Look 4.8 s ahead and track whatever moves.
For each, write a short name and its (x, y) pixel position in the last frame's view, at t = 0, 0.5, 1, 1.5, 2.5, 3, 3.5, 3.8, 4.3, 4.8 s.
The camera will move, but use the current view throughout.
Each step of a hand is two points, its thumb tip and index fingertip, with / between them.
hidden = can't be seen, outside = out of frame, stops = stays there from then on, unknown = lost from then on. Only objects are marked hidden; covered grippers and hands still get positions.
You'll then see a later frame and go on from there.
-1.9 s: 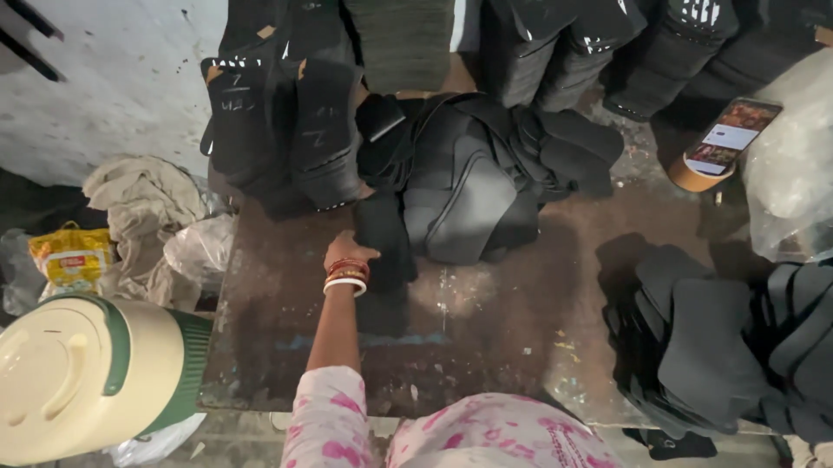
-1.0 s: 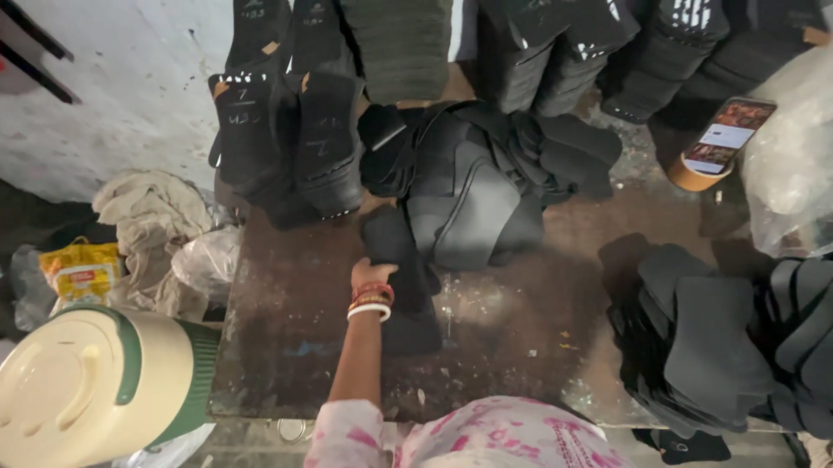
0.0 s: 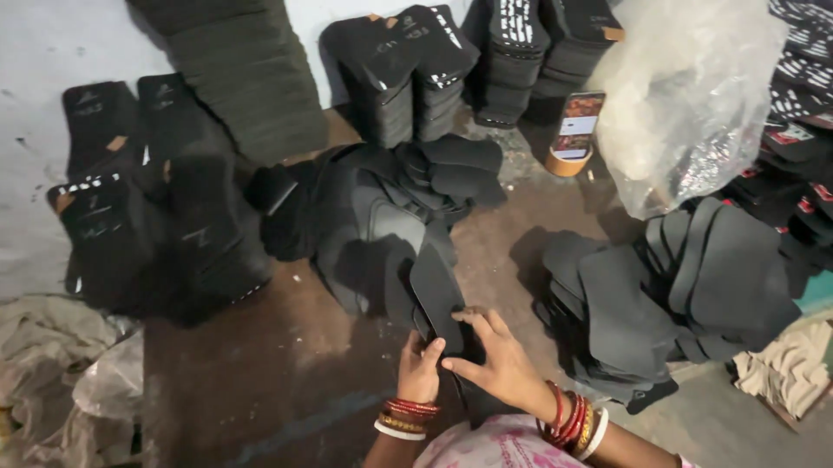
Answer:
bunch of black fabric pieces: (436, 302) (464, 299) (454, 320) (493, 311) (484, 328) (467, 324) (489, 333) (487, 336) stops
black fabric piece: hidden hidden (717, 250) (738, 262) (738, 262) (738, 262) (738, 262) (738, 262) hidden hidden
black fabric piece: hidden hidden hidden hidden hidden (499, 361) (608, 291) (615, 300) stops
black fabric piece: hidden hidden hidden hidden hidden hidden hidden (497, 345) (742, 257) (740, 266)
left hand: (440, 339)/(439, 329) (469, 350)/(462, 332) (419, 350)/(431, 329) (474, 329)/(474, 320) (460, 340)/(463, 316) (434, 325)/(451, 318) (462, 328)/(462, 321) (464, 327)/(466, 337) (435, 351)/(439, 322) (454, 325)/(464, 338)
right hand: (448, 364)/(459, 313) (491, 352)/(479, 314) (726, 278)/(741, 257) (517, 329)/(529, 311) (504, 353)/(510, 328) (522, 355)/(524, 339) (568, 311)/(580, 287) (519, 360)/(530, 343) (686, 266)/(696, 241) (507, 348)/(516, 334)

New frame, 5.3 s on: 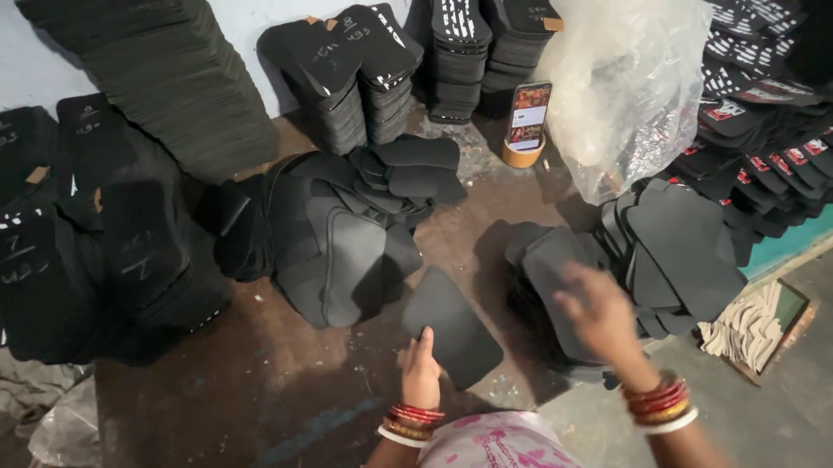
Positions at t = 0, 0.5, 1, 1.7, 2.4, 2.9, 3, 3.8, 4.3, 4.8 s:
bunch of black fabric pieces: (452, 328) (509, 322) (660, 252) (660, 252) (660, 252) (660, 252) (660, 252) (660, 252) hidden hidden
bunch of black fabric pieces: (354, 266) (354, 266) (351, 264) (434, 353) (419, 321) (415, 325) (407, 330) (461, 321) (451, 334) (457, 331)
left hand: (433, 347)/(428, 326) (439, 339)/(448, 313) (367, 273)/(320, 261) (432, 360)/(427, 345) (440, 337)/(447, 312) (439, 340)/(445, 310) (430, 339)/(440, 310) (466, 354)/(476, 345) (444, 335)/(469, 317) (465, 345)/(473, 337)
right hand: (558, 299)/(566, 268) (519, 325)/(530, 299) (666, 270)/(717, 246) (448, 372)/(438, 335) (460, 355)/(465, 306) (457, 368)/(462, 318) (465, 365)/(458, 342) (483, 355)/(492, 308) (653, 262)/(651, 238) (482, 354)/(493, 302)

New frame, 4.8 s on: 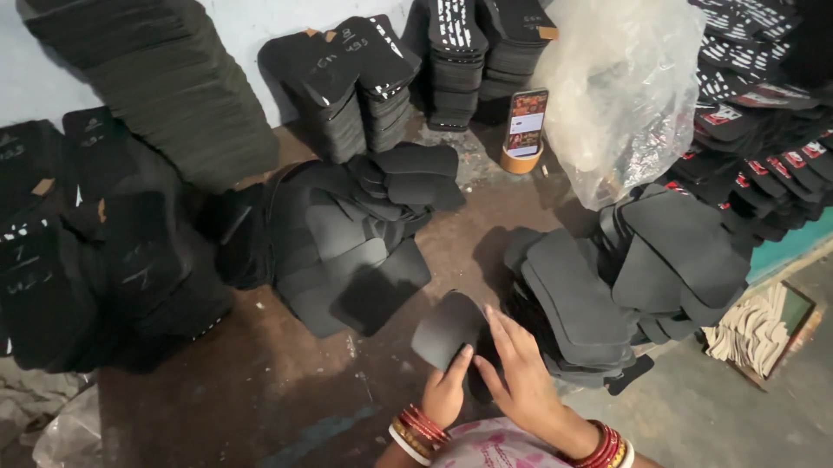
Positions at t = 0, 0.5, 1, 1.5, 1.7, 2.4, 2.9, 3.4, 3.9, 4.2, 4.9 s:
bunch of black fabric pieces: (456, 338) (455, 335) (445, 341) (491, 343) (674, 255) (661, 240) (661, 240) (661, 240) (661, 240) (661, 240) hidden
bunch of black fabric pieces: (367, 286) (367, 286) (367, 286) (367, 286) (367, 286) (360, 292) (400, 316) (404, 358) (406, 341) (395, 347) (440, 345)
black fabric piece: hidden hidden (504, 323) (576, 293) stops
left hand: (465, 352)/(473, 344) (469, 358)/(475, 345) (452, 348)/(463, 335) (471, 362)/(469, 330) (413, 318)/(394, 293) (357, 312)/(345, 286) (384, 323)/(393, 310) (373, 374)/(346, 351) (398, 359)/(388, 330) (400, 351)/(415, 321) (410, 345)/(451, 327)
right hand: (481, 361)/(492, 309) (481, 366)/(479, 318) (534, 322)/(535, 302) (528, 355)/(528, 345) (669, 274)/(669, 254) (617, 281)/(617, 266) (476, 332)/(465, 309) (468, 341)/(463, 309) (456, 339)/(452, 335) (453, 358)/(455, 339) (481, 349)/(480, 321)

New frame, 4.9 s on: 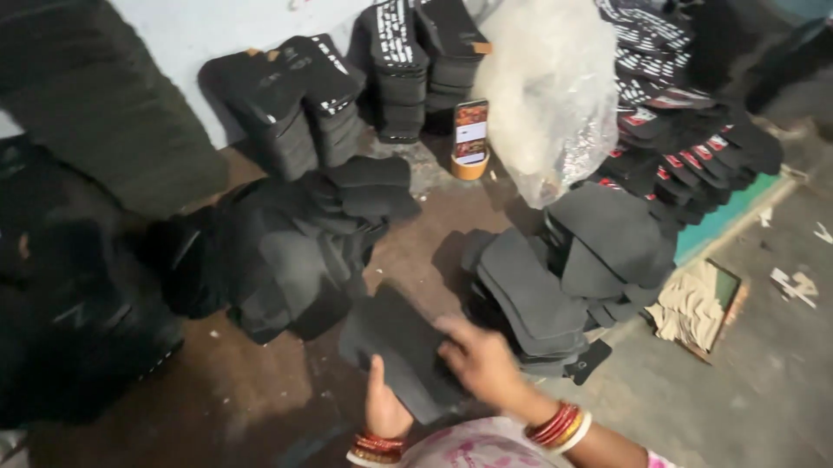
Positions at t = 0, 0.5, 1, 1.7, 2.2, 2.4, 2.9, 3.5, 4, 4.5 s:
bunch of black fabric pieces: (404, 351) (428, 348) (444, 358) (430, 346) (432, 340) (427, 340) (444, 349) (526, 275) stops
bunch of black fabric pieces: (297, 276) (297, 276) (297, 276) (297, 276) (297, 276) (297, 276) (297, 276) (303, 281) (325, 269) (371, 325)
left hand: (376, 356)/(415, 332) (413, 349)/(446, 333) (422, 366)/(428, 343) (420, 375)/(423, 350) (424, 359)/(428, 340) (415, 361)/(414, 337) (424, 377)/(424, 343) (327, 302)/(288, 298) (338, 263)/(286, 258) (404, 347)/(393, 338)
right hand: (445, 350)/(442, 323) (474, 326)/(476, 291) (508, 315)/(497, 292) (467, 394)/(451, 378) (475, 346)/(482, 320) (471, 350)/(481, 342) (508, 312)/(505, 300) (518, 286)/(519, 263) (481, 317)/(473, 303) (432, 352)/(431, 324)

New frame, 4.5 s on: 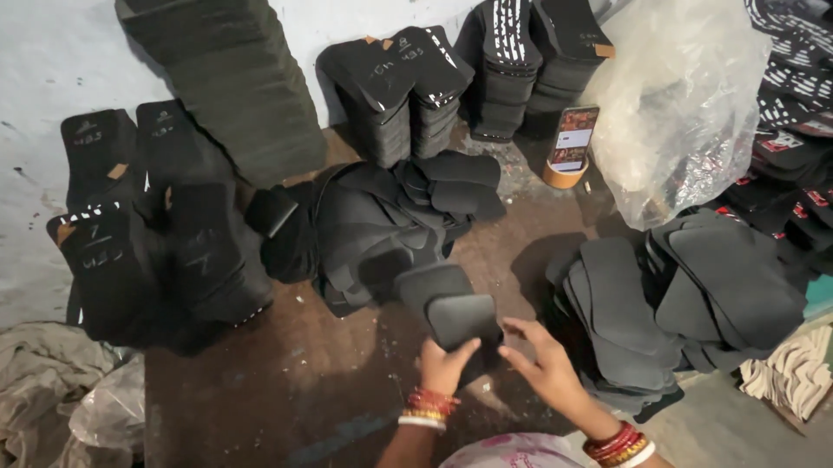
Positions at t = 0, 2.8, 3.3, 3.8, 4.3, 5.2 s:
bunch of black fabric pieces: (452, 312) (519, 331) (497, 317) (504, 304) (530, 315) (477, 315)
black fabric piece: hidden (540, 336) (620, 295) (623, 305) (628, 315) hidden
right hand: (505, 350)/(509, 323) (559, 352)/(563, 323) (627, 305)/(640, 270) (583, 329)/(591, 318) (650, 304)/(647, 279) (637, 337)/(630, 331)

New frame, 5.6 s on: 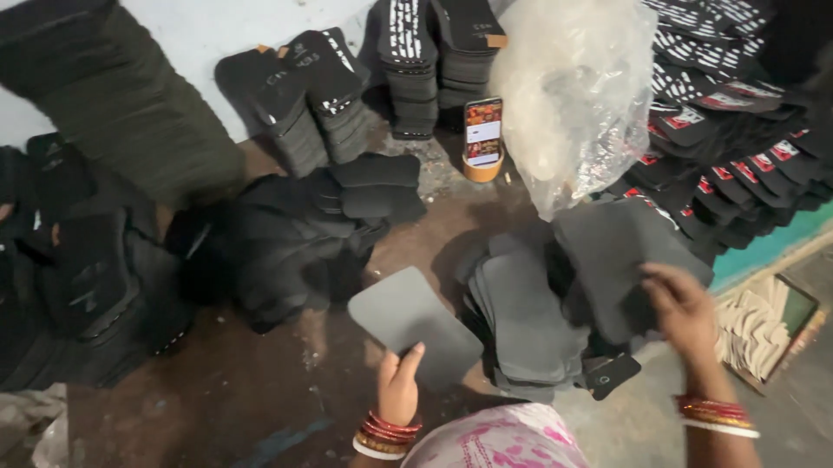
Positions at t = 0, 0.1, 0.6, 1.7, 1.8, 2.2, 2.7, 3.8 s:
bunch of black fabric pieces: (414, 328) (426, 330) (462, 351) (535, 306) (535, 306) (535, 306) (535, 306) hidden
bunch of black fabric pieces: (379, 186) (379, 186) (379, 186) (395, 187) (398, 188) (396, 236) (377, 355) (383, 350)
black fabric piece: (614, 266) (643, 261) (649, 256) stops
left hand: (417, 349)/(420, 341) (427, 351)/(431, 345) (446, 339)/(440, 332) (408, 225)/(409, 181) (409, 217)/(411, 187) (403, 263)/(411, 243) (412, 413)/(404, 379) (392, 364)/(353, 339)
right hand: (643, 287)/(641, 272) (668, 278)/(673, 258) (498, 342)/(485, 326) (605, 366)/(610, 347) (612, 372)/(614, 356) (552, 349)/(546, 338) (430, 355)/(422, 339) (579, 285)/(573, 271)

